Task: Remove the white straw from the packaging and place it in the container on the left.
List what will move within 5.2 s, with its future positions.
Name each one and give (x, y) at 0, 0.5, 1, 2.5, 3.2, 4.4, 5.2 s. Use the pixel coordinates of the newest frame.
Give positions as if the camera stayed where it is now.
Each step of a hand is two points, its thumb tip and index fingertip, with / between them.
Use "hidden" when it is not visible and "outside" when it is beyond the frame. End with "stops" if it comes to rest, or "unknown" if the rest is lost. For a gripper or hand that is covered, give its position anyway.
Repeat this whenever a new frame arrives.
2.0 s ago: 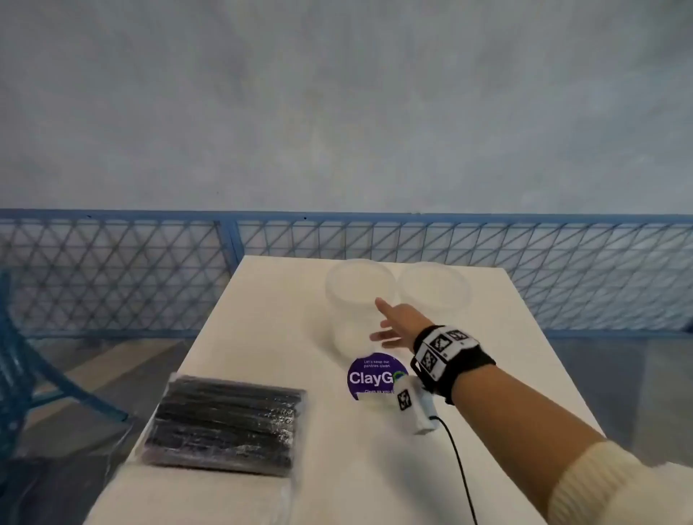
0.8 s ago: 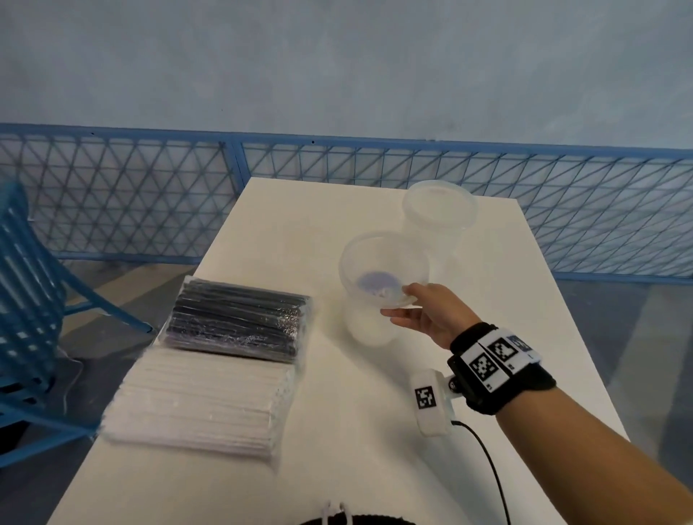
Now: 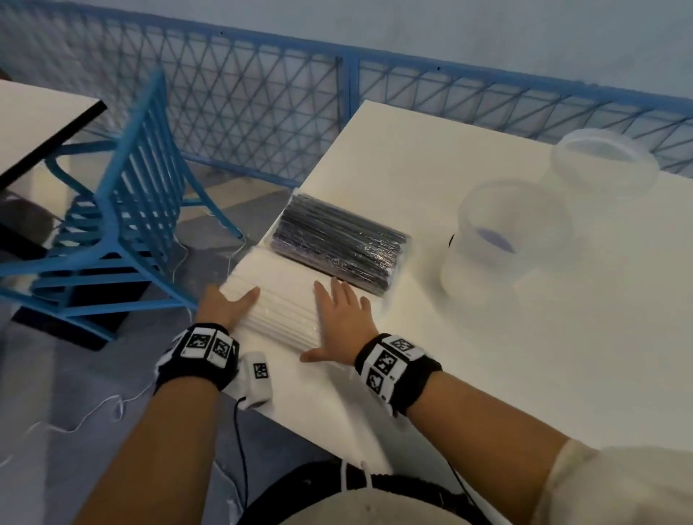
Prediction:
plastic pack of white straws: (284, 303) (306, 309) (410, 305) (462, 305) (452, 306) stops
left hand: (256, 289)/(221, 290) (272, 283)/(258, 284) (384, 260)/(374, 224) (495, 302)/(474, 257) (483, 303)/(464, 265) stops
right hand: (300, 358)/(317, 281) (317, 375)/(337, 293) (428, 344)/(429, 291) (575, 277)/(577, 280) (538, 301)/(545, 307) (500, 279)/(505, 284) (509, 274)/(514, 284)

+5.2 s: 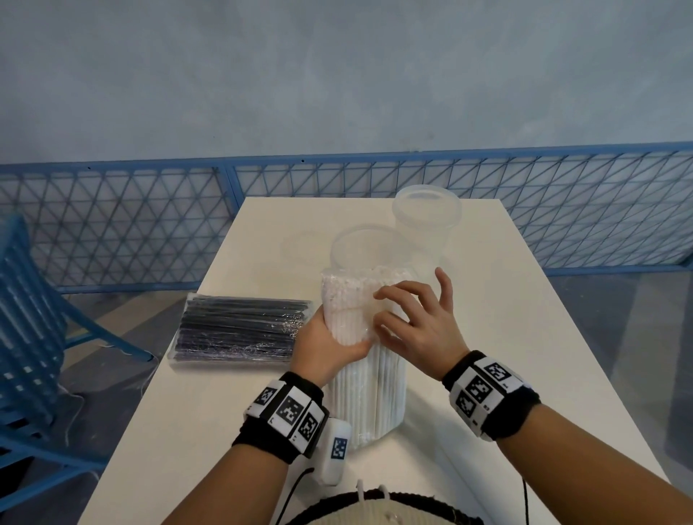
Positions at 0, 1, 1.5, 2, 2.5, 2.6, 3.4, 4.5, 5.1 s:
plastic pack of white straws: (365, 353) (365, 357) (367, 354) (360, 337) (343, 326) (344, 327) (354, 340) (344, 338) (339, 339)
left hand: (375, 338)/(348, 311) (370, 347)/(347, 315) (370, 355)/(351, 319) (367, 345)/(343, 310) (356, 340)/(331, 304) (359, 343)/(333, 305) (370, 350)/(349, 311) (354, 337)/(335, 308) (353, 340)/(337, 307)
right hand: (382, 310)/(388, 317) (385, 287)/(389, 254) (446, 185)/(454, 167) (378, 248)/(370, 244) (357, 296)/(332, 258) (352, 300)/(327, 263) (359, 310)/(352, 285) (341, 291)/(361, 257) (337, 272)/(344, 263)

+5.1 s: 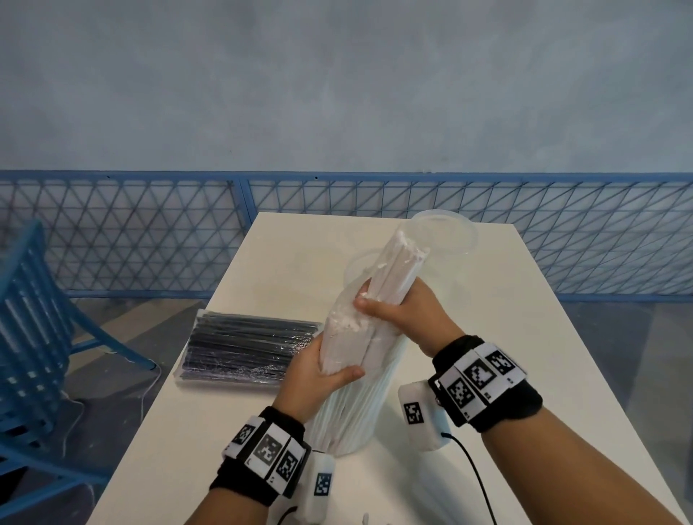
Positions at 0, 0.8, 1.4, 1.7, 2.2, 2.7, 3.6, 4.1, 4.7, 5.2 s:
plastic pack of white straws: (353, 370) (355, 363) (356, 363) (356, 364) (350, 357) (326, 347) (334, 337) (322, 344) (309, 344) (327, 350)
bunch of white wrapped straws: (384, 294) (391, 263) (421, 221) (420, 209) (494, 206) (511, 209) (399, 269) stops
left hand: (367, 372)/(352, 336) (364, 346)/(352, 325) (362, 341)/(351, 328) (361, 338)/(350, 328) (351, 329)/(341, 322) (317, 314)/(311, 307) (329, 324)/(322, 313) (336, 348)/(315, 307) (330, 348)/(311, 311) (345, 353)/(323, 316)
right hand: (354, 302)/(361, 292) (352, 279)/(360, 270) (363, 261)/(369, 257) (359, 259)/(366, 249) (433, 205)/(438, 212) (467, 201)/(471, 206) (387, 235)/(400, 219) (364, 283)/(357, 264) (329, 300)/(329, 307) (364, 320)/(376, 302)

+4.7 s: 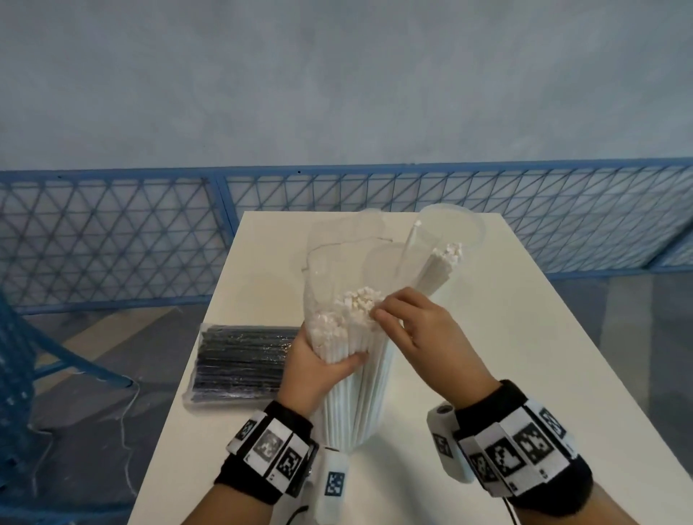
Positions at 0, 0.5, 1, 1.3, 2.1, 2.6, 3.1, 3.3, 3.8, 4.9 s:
plastic pack of white straws: (349, 355) (367, 360) (359, 351) (358, 356) (361, 357) (358, 356) (361, 359) (362, 358) (360, 352) (363, 351)
bunch of white wrapped straws: hidden hidden hidden hidden hidden hidden (379, 321) (386, 326) (407, 303) (450, 258)
left hand: (368, 357)/(339, 319) (384, 360)/(358, 325) (383, 352)/(347, 310) (379, 352)/(348, 312) (373, 350)/(353, 307) (377, 350)/(346, 307) (383, 346)/(351, 305) (379, 340)/(350, 305) (372, 342)/(352, 310) (378, 344)/(357, 317)
right hand: (375, 310)/(369, 316) (404, 326)/(413, 306) (389, 311)/(380, 285) (372, 323)/(384, 296) (367, 331)/(384, 309) (377, 324)/(372, 303) (363, 331)/(371, 305) (367, 312)/(374, 287) (396, 259)/(401, 254) (429, 217)/(436, 222)

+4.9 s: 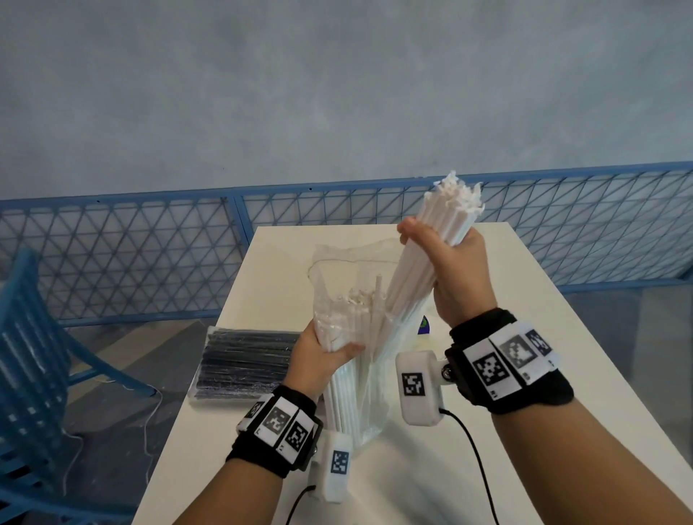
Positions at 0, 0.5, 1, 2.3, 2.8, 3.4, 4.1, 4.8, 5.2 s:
plastic pack of white straws: (353, 352) (350, 356) (339, 356) (351, 348) (357, 357) (352, 361) (352, 359) (347, 365) (345, 360)
bunch of white wrapped straws: (424, 260) (446, 250) (501, 237) (406, 265) (421, 267) (421, 267) (421, 267) (421, 267) hidden
bunch of white wrapped straws: hidden hidden hidden hidden hidden (363, 319) (380, 312) (375, 304) (395, 274)
left hand: (366, 346)/(348, 320) (359, 345)/(344, 320) (339, 338)/(322, 320) (353, 338)/(337, 318) (360, 342)/(343, 322) (362, 344)/(343, 320) (361, 341)/(346, 316) (359, 337)/(342, 318) (355, 338)/(339, 321)
right hand: (401, 222)/(408, 226) (402, 261)/(403, 258) (474, 222)/(472, 226) (404, 249)/(409, 234) (379, 298)/(380, 281) (353, 336)/(360, 299) (360, 296)/(368, 294) (345, 316)/(355, 300) (372, 263)/(380, 256)

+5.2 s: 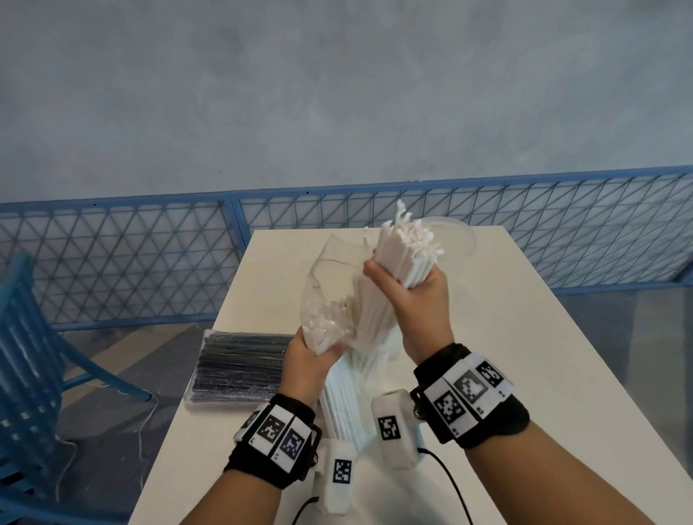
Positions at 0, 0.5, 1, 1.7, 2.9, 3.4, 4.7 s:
bunch of white wrapped straws: (390, 276) (410, 277) (458, 240) (453, 255) (494, 204) (472, 204) (403, 271)
left hand: (351, 340)/(335, 323) (347, 342)/(336, 327) (330, 338)/(317, 329) (329, 335)/(317, 325) (324, 333)/(313, 324) (331, 331)/(318, 321) (331, 334)/(317, 323)
right hand: (367, 265)/(375, 259) (379, 277)/(387, 266) (453, 214)/(457, 217) (455, 227)/(461, 230) (473, 183)/(491, 183) (445, 184)/(462, 184) (387, 278)/(415, 243)

